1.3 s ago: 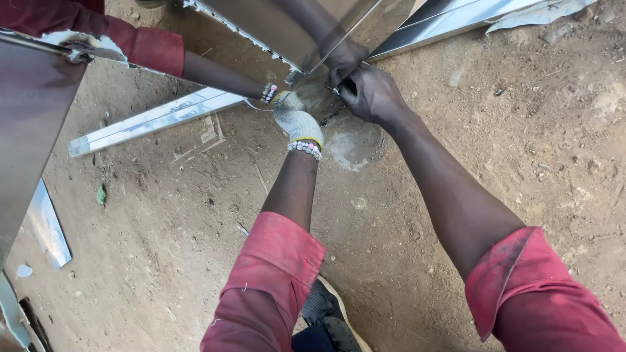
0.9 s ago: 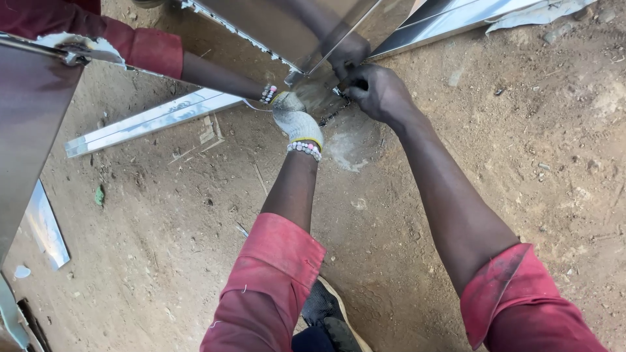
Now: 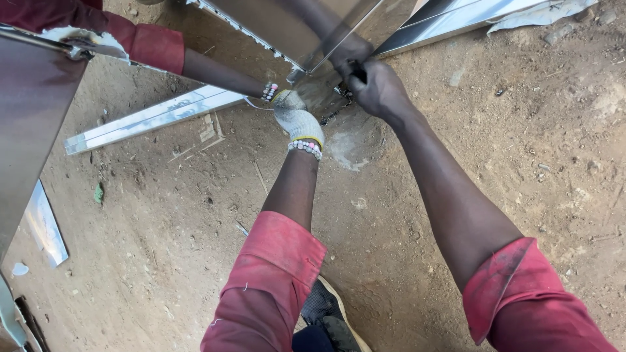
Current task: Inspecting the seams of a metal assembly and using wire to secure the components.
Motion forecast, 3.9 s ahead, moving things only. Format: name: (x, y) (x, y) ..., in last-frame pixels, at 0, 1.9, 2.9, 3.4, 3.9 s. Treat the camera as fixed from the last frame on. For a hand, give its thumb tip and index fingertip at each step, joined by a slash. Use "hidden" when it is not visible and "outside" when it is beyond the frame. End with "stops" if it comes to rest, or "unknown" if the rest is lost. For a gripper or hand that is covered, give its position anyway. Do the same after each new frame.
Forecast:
left hand: (285, 114)/(288, 115) (291, 99)/(297, 97) (286, 102)/(286, 102) (293, 108)/(295, 108) (296, 134)/(315, 130)
right hand: (349, 78)/(348, 79) (347, 79)/(342, 87) (342, 89)/(342, 89) (344, 88)/(347, 95) (337, 87)/(338, 95)

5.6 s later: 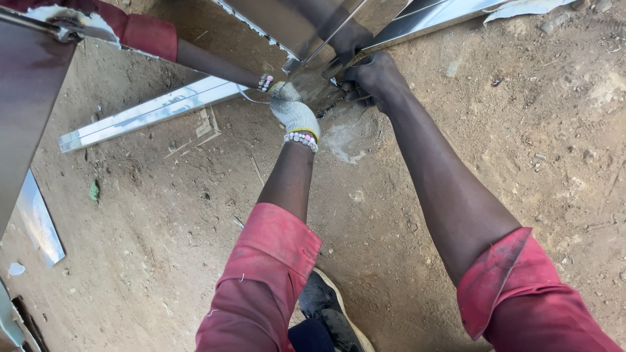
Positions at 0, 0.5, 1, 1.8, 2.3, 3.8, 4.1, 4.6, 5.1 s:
left hand: (282, 103)/(278, 103) (275, 94)/(278, 83) (288, 84)/(283, 96) (282, 82)/(289, 84) (286, 79)/(290, 80) (288, 78)/(289, 83) (284, 79)/(289, 79) (287, 81)/(289, 84) (287, 79)/(288, 77)

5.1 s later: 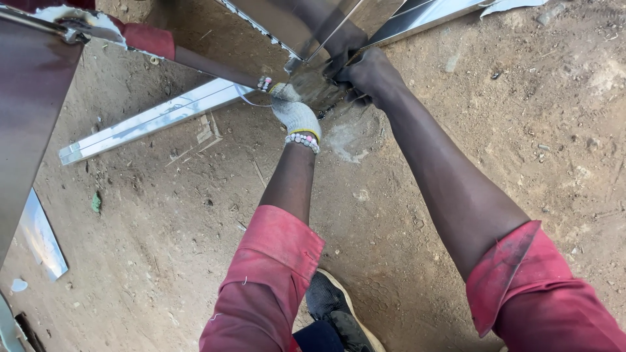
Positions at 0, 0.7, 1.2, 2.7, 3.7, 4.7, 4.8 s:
left hand: (283, 88)/(284, 86) (285, 92)/(279, 104) (286, 92)/(280, 101) (268, 93)/(270, 85) (269, 89)/(270, 93) (251, 98)/(259, 85) (253, 94)/(263, 84)

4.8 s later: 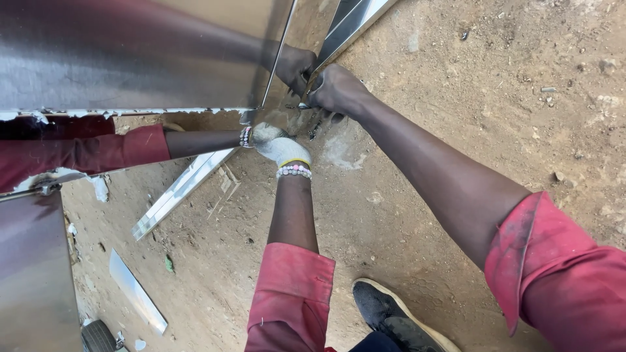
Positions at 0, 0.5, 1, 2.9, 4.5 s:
small shiny metal fastener: (303, 106) (303, 106) (306, 109) (312, 128) (303, 113)
left hand: (251, 136)/(259, 122) (254, 128)/(262, 121) (252, 133)/(260, 123) (271, 144)/(272, 138) (252, 146)/(257, 131)
right hand: (311, 105)/(311, 107) (308, 103)/(313, 106) (311, 103)/(310, 102) (337, 102)/(339, 104) (308, 103)/(310, 109)

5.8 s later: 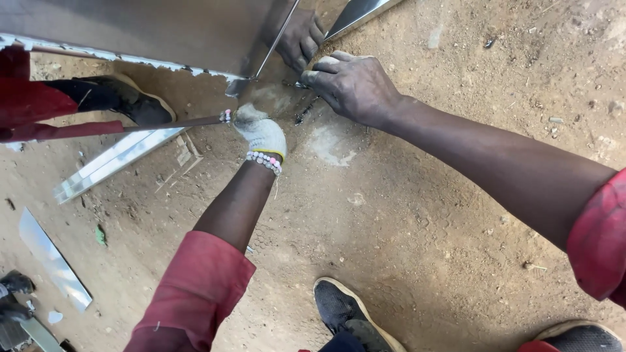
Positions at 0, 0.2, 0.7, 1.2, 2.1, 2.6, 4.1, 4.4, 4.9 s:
left hand: (250, 111)/(249, 116) (252, 108)/(251, 115) (250, 107)/(245, 115) (249, 109)/(250, 109) (261, 112)/(261, 110) (253, 109)/(254, 110) (252, 110)/(244, 103) (250, 111)/(241, 106) (253, 113)/(246, 109)
right hand: (310, 83)/(302, 76) (308, 84)/(308, 80) (306, 86)/(311, 79) (313, 86)/(306, 75) (310, 78)/(311, 81) (309, 78)/(306, 75) (307, 79)/(316, 83) (303, 82)/(302, 83) (309, 81)/(294, 73)

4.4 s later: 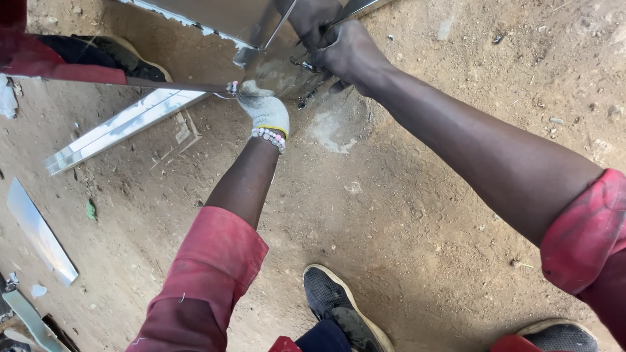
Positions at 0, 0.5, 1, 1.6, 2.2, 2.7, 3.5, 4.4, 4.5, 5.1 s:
left hand: (253, 89)/(245, 83) (256, 91)/(249, 87) (252, 90)/(247, 87) (250, 92)/(246, 89) (253, 94)/(247, 86) (255, 92)/(253, 83) (259, 97)/(256, 92) (253, 93)/(248, 96) (253, 92)/(248, 97) (249, 91)/(248, 84)
right hand: (310, 57)/(309, 58) (317, 56)/(303, 46) (311, 60)/(312, 64) (314, 61)/(325, 57) (331, 37)/(331, 37) (309, 64)/(319, 68) (313, 61)/(324, 56) (319, 67)/(318, 44) (314, 71)/(313, 51) (308, 64)/(314, 65)

